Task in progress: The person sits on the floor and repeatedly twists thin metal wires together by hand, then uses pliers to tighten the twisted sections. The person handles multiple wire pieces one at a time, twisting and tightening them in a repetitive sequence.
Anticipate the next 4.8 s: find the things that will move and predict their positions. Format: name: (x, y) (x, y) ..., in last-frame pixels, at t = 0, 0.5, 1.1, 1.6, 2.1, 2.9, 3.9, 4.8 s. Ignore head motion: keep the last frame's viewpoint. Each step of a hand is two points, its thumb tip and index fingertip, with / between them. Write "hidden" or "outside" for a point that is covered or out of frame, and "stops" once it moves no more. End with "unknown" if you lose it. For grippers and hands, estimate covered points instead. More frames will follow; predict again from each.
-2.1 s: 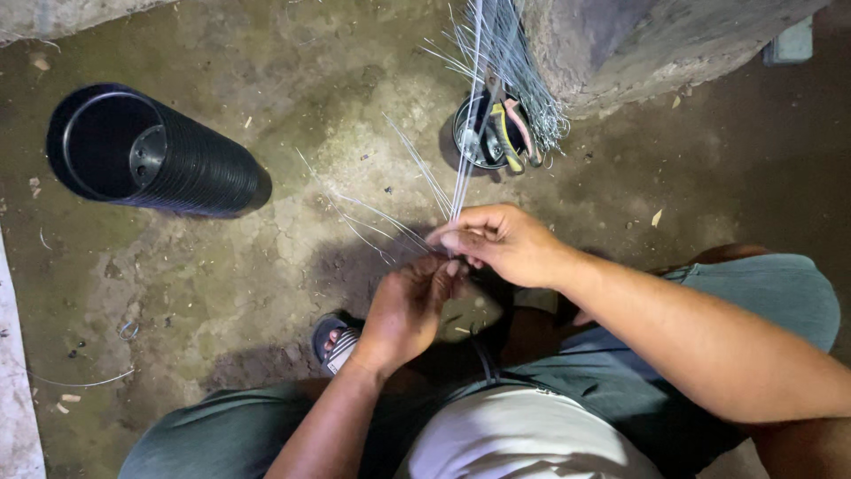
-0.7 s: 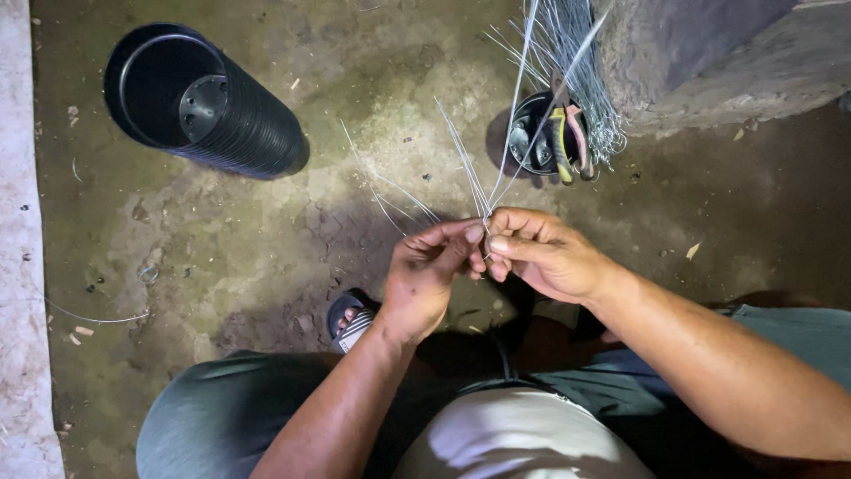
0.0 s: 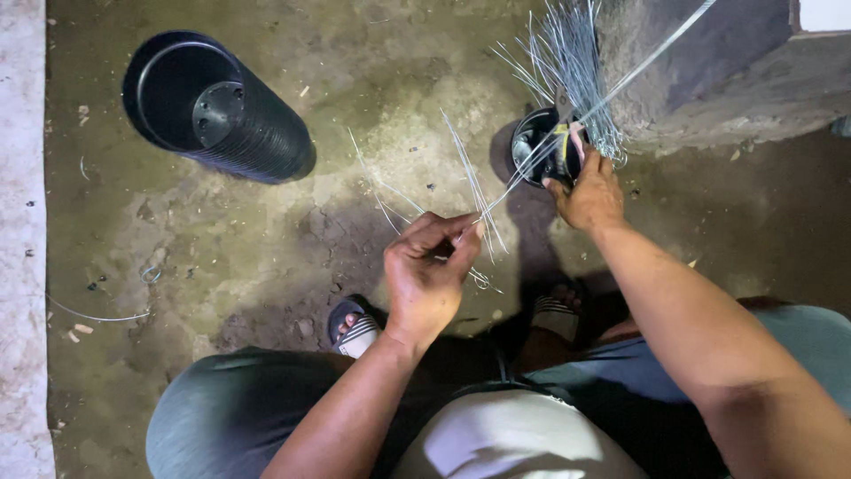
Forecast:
twisted bundle of long wires: (545, 146) (525, 140) (488, 151) (487, 116) (475, 134) (460, 131) (479, 128) (485, 119)
pliers with yellow and pink handles: (568, 136) (570, 139) (512, 178) (497, 239) (489, 248) (485, 245) (482, 250) (483, 252)
left hand: (476, 234)/(475, 219) (459, 230)/(453, 215) (426, 234)/(417, 217) (401, 231)/(396, 213) (406, 234)/(401, 211) (407, 227)/(405, 206) (405, 221)/(403, 224) (409, 216)/(423, 223)
right hand: (547, 185)/(591, 144) (561, 183)/(601, 153) (523, 221)/(532, 226) (512, 284)/(495, 266) (504, 289)/(492, 270) (504, 288)/(502, 275) (500, 291)/(492, 270) (500, 291)/(489, 273)

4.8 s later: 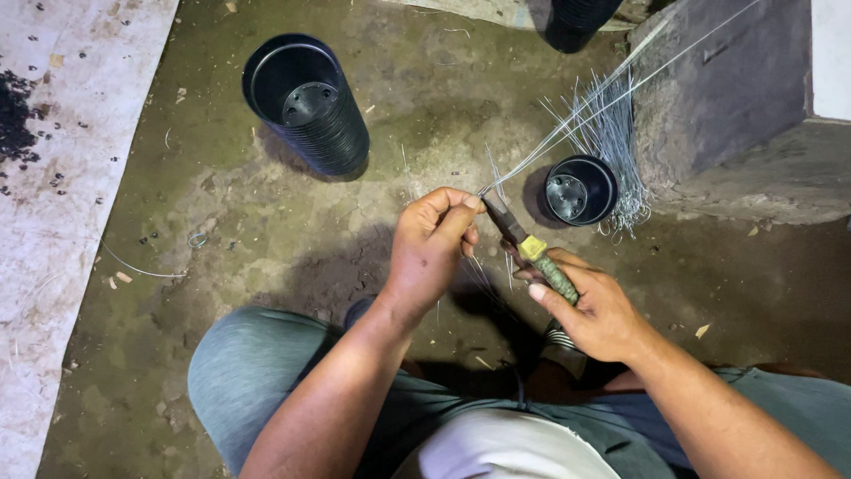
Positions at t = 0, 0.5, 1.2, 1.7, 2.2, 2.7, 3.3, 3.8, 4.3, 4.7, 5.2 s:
twisted bundle of long wires: (552, 137) (548, 137) (544, 140) (537, 142) (523, 144) (520, 148) (516, 165) (524, 169) (546, 141) (559, 163) (559, 150)
left hand: (473, 203)/(482, 213) (483, 208)/(489, 211) (474, 211)/(476, 205) (473, 200)/(487, 212) (479, 213)/(486, 214) (484, 221)/(484, 218) (478, 223)/(472, 217) (475, 212)/(471, 188) (468, 209)/(468, 193) (468, 219)/(475, 188) (474, 215)/(478, 191)

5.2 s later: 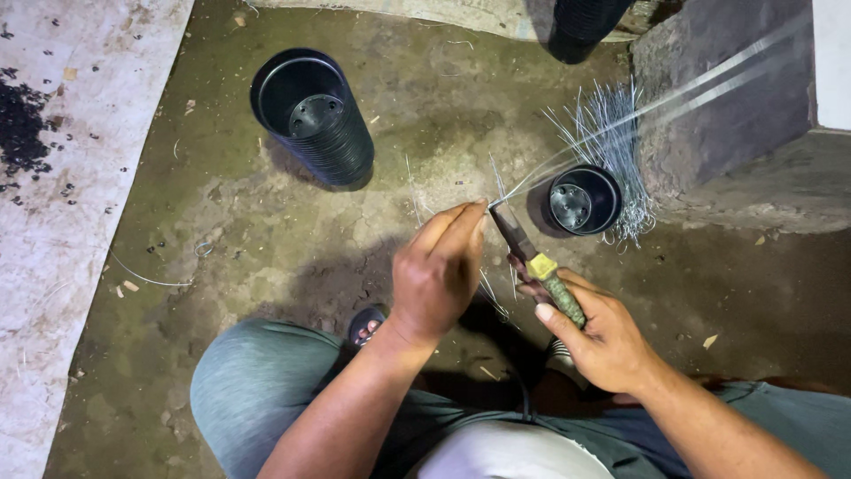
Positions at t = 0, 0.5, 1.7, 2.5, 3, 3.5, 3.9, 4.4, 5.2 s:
twisted bundle of long wires: (561, 160) (542, 145) (537, 156) (542, 169) (544, 168) (540, 165) (538, 163) (544, 165) (546, 161)
left hand: (477, 225)/(480, 201) (482, 222)/(482, 207) (472, 238)/(486, 203) (473, 229)/(480, 205) (476, 232)/(482, 208) (474, 228)/(476, 217) (477, 224)/(480, 220) (481, 228)/(483, 225) (472, 221)/(485, 232)
right hand: (541, 309)/(526, 289) (545, 307)/(533, 289) (548, 312)/(536, 291) (550, 310)/(548, 295) (549, 310)/(548, 293) (544, 310)/(546, 296) (545, 309)/(540, 294) stops

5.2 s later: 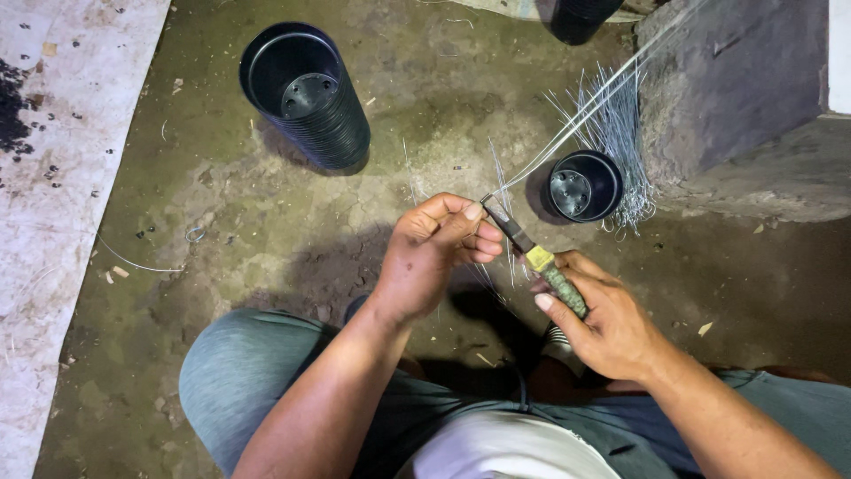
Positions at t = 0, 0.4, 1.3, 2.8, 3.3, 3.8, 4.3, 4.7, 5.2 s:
twisted bundle of long wires: (549, 146) (545, 146) (547, 147) (563, 130) (609, 172) (571, 143) (544, 137) (548, 127) hidden
pliers with yellow and pink handles: (537, 259) (535, 259) (541, 264) (599, 169) stops
left hand: (472, 209)/(485, 220) (471, 209)/(483, 216) (472, 214)/(488, 220) (502, 223)/(512, 224) (511, 230)/(517, 222) (488, 213)/(495, 211) (483, 212)/(489, 208) (496, 227)/(489, 206) (478, 219)/(464, 184)
right hand: (543, 302)/(539, 282) (543, 304)/(530, 286) (543, 304)/(533, 287) (582, 195)/(604, 165) (570, 188)/(574, 166) (494, 207)/(484, 201) (499, 188)/(490, 184) (528, 163)/(515, 162) (677, 153)/(701, 150)

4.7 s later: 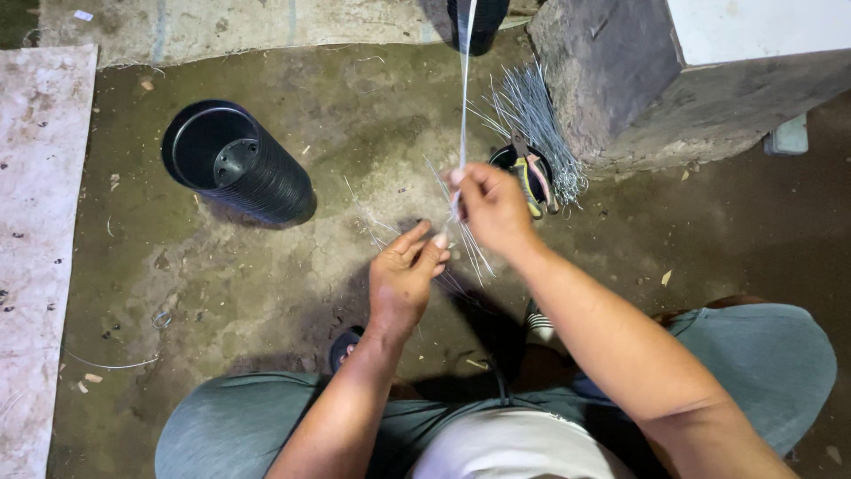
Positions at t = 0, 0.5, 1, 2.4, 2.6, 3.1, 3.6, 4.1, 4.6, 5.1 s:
looped wire piece: (433, 268) (433, 268) (433, 268) (433, 268) (433, 268) (433, 268) (433, 259) (454, 265) (412, 237) (403, 206)
left hand: (439, 241)/(431, 223) (417, 239)/(400, 210) (403, 222)/(389, 199) (399, 254)/(385, 215) (386, 247)/(372, 206) (309, 223)/(328, 234) (370, 214)/(370, 218) (405, 247)/(394, 233) (430, 258)/(434, 252) (421, 239)/(422, 218)
right hand: (454, 176)/(444, 178) (594, 132)/(614, 124) (456, 258)/(449, 254) (407, 296)/(397, 279) (383, 342)/(368, 324) (476, 238)/(485, 234) (487, 316)/(493, 308) (493, 293)/(495, 291) (454, 250)/(446, 241) (473, 273)/(471, 265)

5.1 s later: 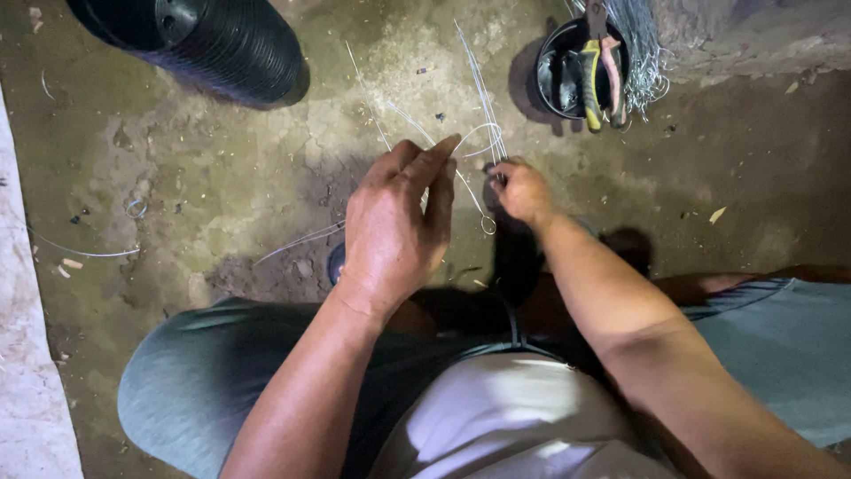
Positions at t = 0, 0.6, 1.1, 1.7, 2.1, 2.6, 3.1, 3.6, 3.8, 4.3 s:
looped wire piece: (445, 160) (425, 193) hidden hidden hidden hidden hidden hidden hidden hidden
single thin wire: (487, 117) (491, 127) (464, 272) outside hidden hidden hidden hidden hidden hidden
left hand: (449, 171)/(454, 137) (444, 176)/(461, 148) (437, 182)/(447, 158) (439, 188)/(452, 171) (465, 194)/(472, 185) (491, 210)/(494, 195) (506, 215)/(512, 191) (498, 219)/(509, 199) stops
right hand: (494, 183)/(493, 173) (492, 183)/(490, 174) (492, 131)/(485, 124) (473, 195)/(466, 196) (492, 207)/(484, 187) (520, 178)/(515, 176) (529, 168)/(524, 175) (565, 163)/(542, 163) (558, 163)/(540, 168) (545, 175)/(539, 177)

